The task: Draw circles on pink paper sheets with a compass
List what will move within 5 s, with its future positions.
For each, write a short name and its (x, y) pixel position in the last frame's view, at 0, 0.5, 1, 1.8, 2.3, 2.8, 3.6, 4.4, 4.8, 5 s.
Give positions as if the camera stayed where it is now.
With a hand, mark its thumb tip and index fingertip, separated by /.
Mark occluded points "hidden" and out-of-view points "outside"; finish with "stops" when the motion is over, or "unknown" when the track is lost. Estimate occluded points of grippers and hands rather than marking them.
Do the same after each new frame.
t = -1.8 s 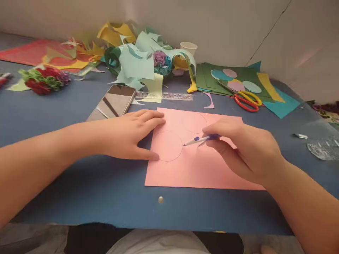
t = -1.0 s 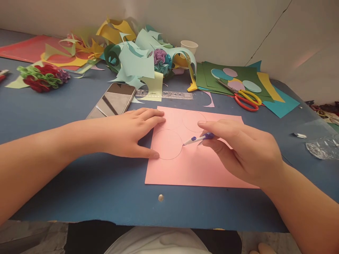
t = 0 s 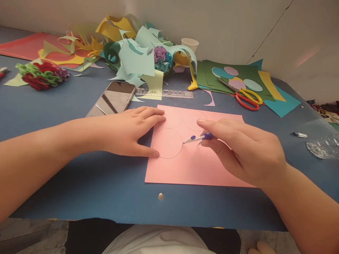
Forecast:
white and blue drawing compass: (200, 138) (200, 138) (200, 138) (203, 134) (211, 130) (212, 128) (203, 138) (197, 137) (216, 129) (220, 135)
right hand: (209, 137)/(193, 125) (211, 136)/(196, 131) (213, 136)/(198, 132) (211, 133)/(203, 128) (224, 120)/(219, 125) (223, 120)/(218, 124) (220, 127)/(209, 130) (212, 119)/(206, 132) (236, 117)/(240, 130) (242, 127)/(247, 141)

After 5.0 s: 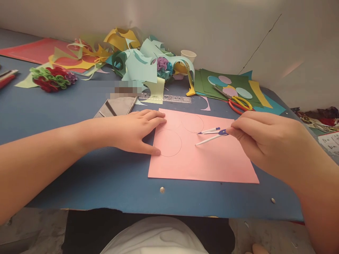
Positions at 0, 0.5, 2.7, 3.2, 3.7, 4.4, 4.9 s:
white and blue drawing compass: (215, 134) (208, 152) hidden (196, 129) (208, 142) (191, 138) (212, 138)
right hand: (232, 128)/(236, 139) (214, 141)/(226, 159) unknown

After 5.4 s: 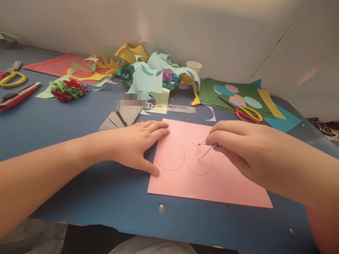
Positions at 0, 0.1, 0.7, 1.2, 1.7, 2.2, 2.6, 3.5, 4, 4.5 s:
white and blue drawing compass: (208, 146) (208, 144) (231, 121) (232, 122) (228, 123) stops
right hand: (227, 143)/(210, 151) (227, 143)/(210, 149) (252, 119)/(247, 123) (240, 119)/(241, 114) (237, 120)/(234, 117) (236, 122)/(232, 118) stops

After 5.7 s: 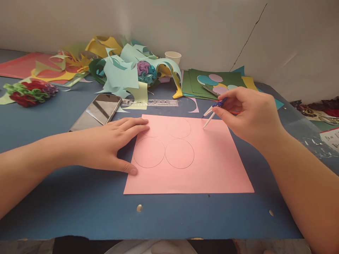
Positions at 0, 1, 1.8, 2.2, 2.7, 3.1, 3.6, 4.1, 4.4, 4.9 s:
white and blue drawing compass: (213, 110) (207, 122) (220, 119) (211, 125) (210, 126) (220, 119) (206, 113) (211, 111) (219, 117) (205, 118)
right hand: (215, 110)/(216, 106) (225, 105)/(212, 118) (227, 102)/(244, 112) (221, 110)/(243, 120) (223, 114)/(247, 121) (232, 106)/(236, 115) (224, 100)/(210, 110) (230, 100)/(223, 108) (239, 111)/(249, 118) (214, 104)/(235, 120)

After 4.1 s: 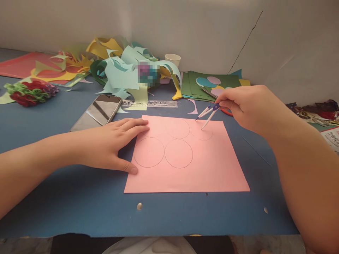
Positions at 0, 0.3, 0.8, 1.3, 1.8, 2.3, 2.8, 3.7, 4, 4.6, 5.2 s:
white and blue drawing compass: (209, 113) (216, 119) (204, 120) (208, 116) (201, 122) (217, 119) (204, 113) (208, 113) (206, 117) (202, 125) (211, 118)
right hand: (227, 103)/(220, 110) (236, 113)/(244, 119) (212, 106)/(231, 122) (219, 99)/(228, 114) (210, 115)/(227, 127) (227, 108)/(225, 117) (219, 107)/(206, 114) (223, 103)/(214, 111) unknown

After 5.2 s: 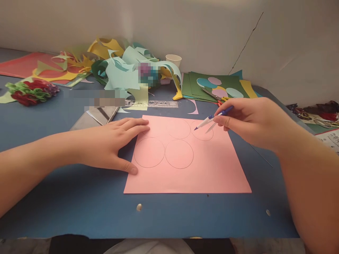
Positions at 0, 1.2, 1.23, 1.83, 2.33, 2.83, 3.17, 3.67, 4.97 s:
white and blue drawing compass: (212, 119) (211, 141) (211, 142) (212, 141) (218, 137) (218, 137) (218, 137) (210, 143) (212, 143)
left hand: (138, 169)/(147, 127) (137, 162)/(147, 126) (137, 163)/(146, 126) (137, 166)/(147, 127) (137, 166)/(147, 126) unknown
right hand: (214, 120)/(217, 125) (212, 143)/(215, 147) (212, 143)/(215, 147) (212, 143)/(218, 147) (217, 136)/(240, 142) (214, 138)/(241, 143) (214, 137)/(242, 143) (212, 147)/(221, 150) (222, 136)/(217, 146)

